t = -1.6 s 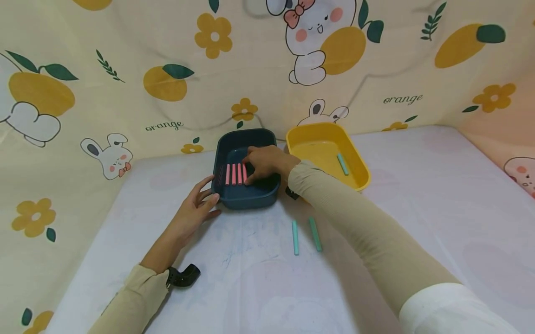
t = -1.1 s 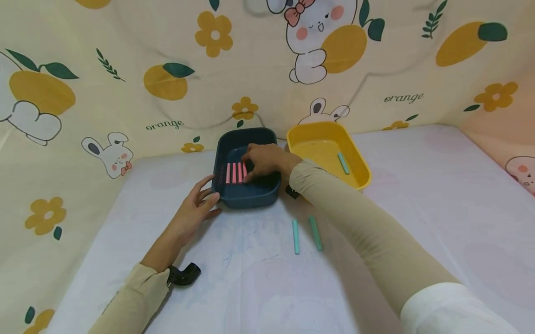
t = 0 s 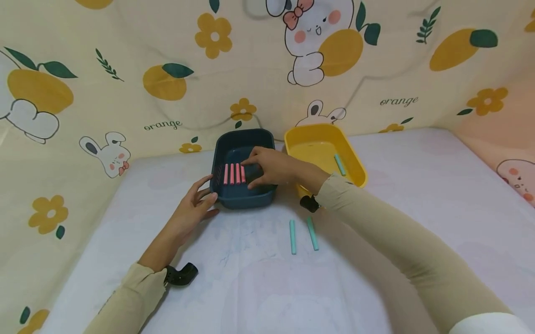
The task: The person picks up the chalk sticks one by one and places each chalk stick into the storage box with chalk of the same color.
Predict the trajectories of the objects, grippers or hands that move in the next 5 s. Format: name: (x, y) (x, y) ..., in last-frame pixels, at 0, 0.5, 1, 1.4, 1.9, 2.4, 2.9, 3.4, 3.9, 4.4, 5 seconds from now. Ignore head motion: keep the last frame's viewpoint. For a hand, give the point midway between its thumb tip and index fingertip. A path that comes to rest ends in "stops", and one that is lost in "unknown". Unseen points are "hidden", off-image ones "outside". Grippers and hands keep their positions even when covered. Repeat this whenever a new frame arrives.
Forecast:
left hand: (220, 184) (220, 184) (220, 184) (220, 184) (220, 184) (219, 184) (219, 183) (209, 178) (277, 227) (295, 233) (298, 237)
right hand: (250, 176) (260, 184) (296, 175) (325, 177) (353, 170) (356, 170) (355, 171) stops

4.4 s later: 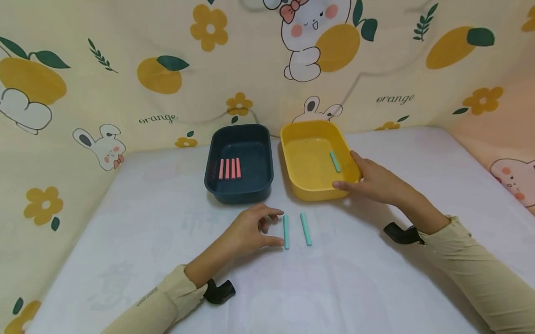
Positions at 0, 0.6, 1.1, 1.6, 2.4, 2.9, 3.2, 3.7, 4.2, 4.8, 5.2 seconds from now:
mint green chalk stick: (287, 232) (287, 232) (287, 232) (287, 230) (287, 213) (283, 194) (282, 191) (290, 184) (302, 182) (309, 167) (314, 165)
left hand: (289, 229) (292, 233) (292, 233) (293, 230) (292, 214) (287, 196) (286, 194) (294, 186) (307, 183) (311, 169) (318, 167)

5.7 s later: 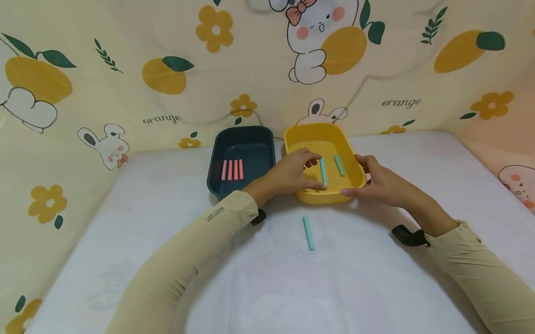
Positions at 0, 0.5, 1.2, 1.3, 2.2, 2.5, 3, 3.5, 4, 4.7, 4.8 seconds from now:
mint green chalk stick: (324, 172) (325, 170) (330, 167) stops
left hand: (329, 173) (330, 171) (335, 169) (335, 171) (340, 167) (337, 165) (336, 165) (341, 157) (338, 164) (318, 198) (316, 208)

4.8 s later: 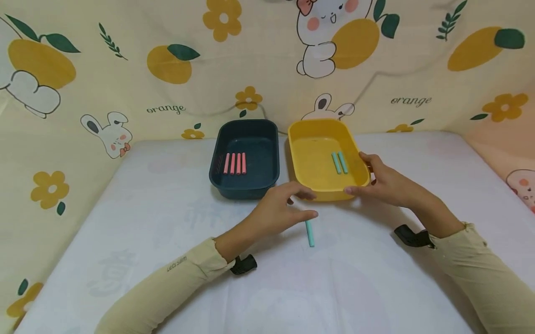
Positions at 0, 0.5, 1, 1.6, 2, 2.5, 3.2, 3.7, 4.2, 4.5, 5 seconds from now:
mint green chalk stick: (309, 230) (309, 230) (310, 229) (311, 227) (311, 225) (319, 223) (324, 199) (322, 184) (323, 172) (326, 167) (324, 153)
left hand: (320, 206) (318, 224) (320, 232) (321, 230) (322, 228) (328, 225) (332, 199) (328, 183) (333, 169) (335, 164) (332, 152)

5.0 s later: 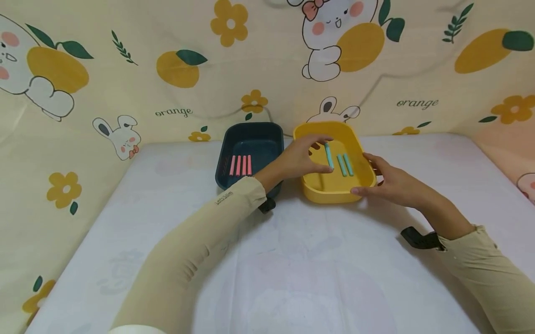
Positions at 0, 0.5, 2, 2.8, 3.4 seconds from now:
mint green chalk stick: (329, 155) (341, 147) (334, 166) stops
left hand: (337, 155) (348, 146) (342, 164) stops

